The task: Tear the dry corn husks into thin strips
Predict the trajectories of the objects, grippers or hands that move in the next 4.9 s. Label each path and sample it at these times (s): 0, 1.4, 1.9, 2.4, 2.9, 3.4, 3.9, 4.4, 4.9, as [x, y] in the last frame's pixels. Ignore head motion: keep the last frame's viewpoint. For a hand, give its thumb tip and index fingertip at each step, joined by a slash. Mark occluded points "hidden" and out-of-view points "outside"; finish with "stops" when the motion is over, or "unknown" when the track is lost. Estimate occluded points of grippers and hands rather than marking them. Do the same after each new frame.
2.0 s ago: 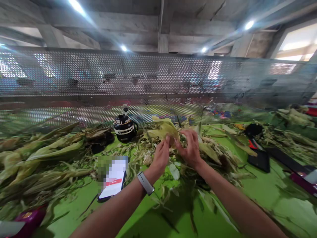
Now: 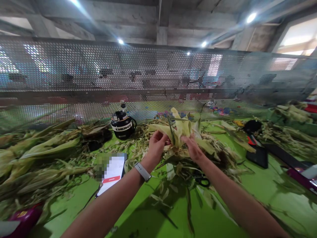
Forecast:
corn ear with loose husks: [177, 131] [182, 132] [173, 135] [176, 135] [172, 127] stops
pale corn husk leaf: hidden hidden hidden hidden [155, 150] [160, 158] [158, 161] [159, 159] [160, 158]
left hand: [172, 134]/[167, 133] [176, 141]/[177, 146] [174, 133]/[174, 130] [151, 131]/[151, 132] [164, 154]/[160, 152] [166, 165]/[164, 151] [160, 164]/[158, 165] [159, 164]/[157, 166] [160, 164]/[160, 167]
right hand: [179, 136]/[175, 134] [183, 132]/[181, 128] [176, 142]/[174, 138] [179, 139]/[178, 137] [159, 146]/[162, 152] [160, 158]/[163, 160] [159, 160]/[164, 160] [160, 163]/[163, 166] [161, 163]/[163, 167]

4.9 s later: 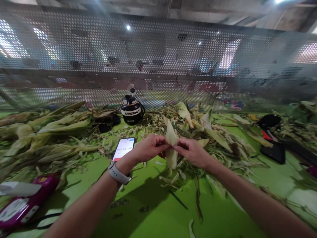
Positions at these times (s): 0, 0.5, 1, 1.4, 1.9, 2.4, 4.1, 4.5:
pale corn husk leaf: [171, 142] [173, 139] [172, 140] [172, 139] [154, 137] [162, 142] [156, 130] [165, 134]
pale corn husk strip: hidden hidden hidden hidden [205, 128] [187, 138] hidden hidden
left hand: [172, 148]/[172, 151] [167, 145]/[168, 150] [166, 146]/[167, 152] [167, 146]/[167, 151] [151, 138]/[153, 143] [164, 135]/[156, 145] [148, 122]/[149, 121] [156, 124]/[156, 124]
right hand: [173, 147]/[174, 151] [178, 147]/[179, 153] [177, 146]/[178, 152] [177, 146]/[179, 151] [208, 124]/[207, 127] [185, 136]/[188, 138] [157, 210]/[156, 205] [218, 167]/[212, 165]

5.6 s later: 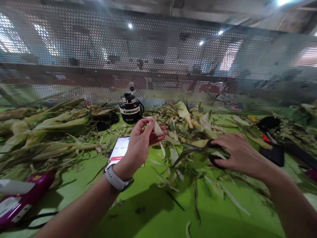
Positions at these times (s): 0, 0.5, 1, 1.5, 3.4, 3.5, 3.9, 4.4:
pale corn husk leaf: [158, 130] [164, 133] [165, 134] [161, 126] [175, 135] [175, 136] [180, 137] [194, 115]
black-handled scissors: [210, 152] [200, 153] [201, 155] [205, 147] [214, 158] [214, 158] [210, 164] [210, 164]
left hand: [155, 121]/[154, 123] [162, 124]/[159, 126] [164, 125]/[161, 127] [162, 126]/[164, 127] [149, 131]/[167, 147] [152, 134]/[168, 148] [163, 144]/[175, 155] [166, 141]/[163, 146]
right hand: [213, 158]/[210, 145] [206, 158]/[204, 149] [206, 160]/[204, 155] [207, 154]/[208, 148] [217, 165]/[214, 161] [219, 162]/[218, 161] [197, 145]/[195, 145] [205, 113]/[207, 114]

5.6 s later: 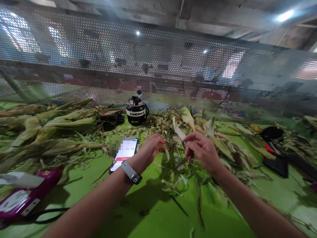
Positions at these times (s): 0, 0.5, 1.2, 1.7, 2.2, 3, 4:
pale corn husk leaf: [179, 131] [171, 136] [174, 134] [175, 135] [179, 135] [172, 134] [174, 139]
left hand: [163, 137]/[161, 134] [175, 139]/[173, 143] [180, 144]/[180, 150] [183, 149]/[182, 152] [185, 152]/[184, 152] [186, 150]/[185, 145] [187, 157]/[183, 148]
right hand: [187, 143]/[186, 142] [182, 157]/[173, 144] [181, 151]/[183, 153] [182, 151]/[184, 145] [183, 158]/[180, 155] [186, 148]/[186, 149] [184, 147]/[188, 153]

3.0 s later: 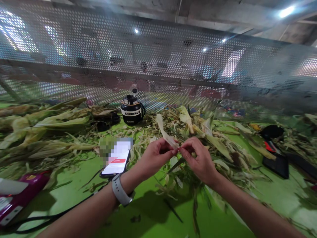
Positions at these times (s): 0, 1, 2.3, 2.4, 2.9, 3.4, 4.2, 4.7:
pale corn husk leaf: [166, 134] [168, 140] [178, 136] [178, 136] [177, 136] [174, 136] [175, 136] [176, 133]
left hand: [180, 152]/[180, 147] [182, 159]/[178, 150] [183, 157]/[179, 155] [183, 158]/[179, 156] [181, 159]/[179, 157] [178, 155]/[176, 153] [178, 154]/[178, 156] [181, 152]/[179, 153]
right hand: [181, 149]/[182, 150] [179, 149]/[183, 155] [180, 150]/[182, 159] [179, 151]/[183, 159] [180, 152]/[185, 160] [185, 147]/[187, 151] [188, 158]/[182, 156] [184, 152]/[182, 153]

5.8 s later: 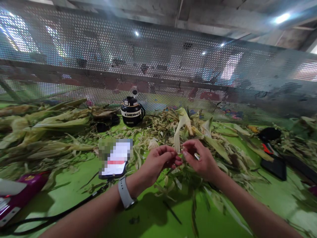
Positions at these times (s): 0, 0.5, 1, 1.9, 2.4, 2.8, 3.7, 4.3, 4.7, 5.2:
left hand: [179, 154]/[176, 154] [178, 152]/[176, 154] [177, 152]/[177, 154] [178, 152]/[175, 154] [177, 153]/[177, 157] [179, 154]/[179, 158] [179, 153]/[178, 156] [185, 157]/[182, 159] [183, 154]/[178, 153] [180, 154]/[175, 154]
right hand: [184, 153]/[183, 148] [186, 159]/[180, 158] [182, 154]/[180, 154] [189, 144]/[189, 139] [182, 157]/[178, 156] [184, 158]/[178, 156] [180, 152]/[180, 146] [181, 151]/[181, 156] stops

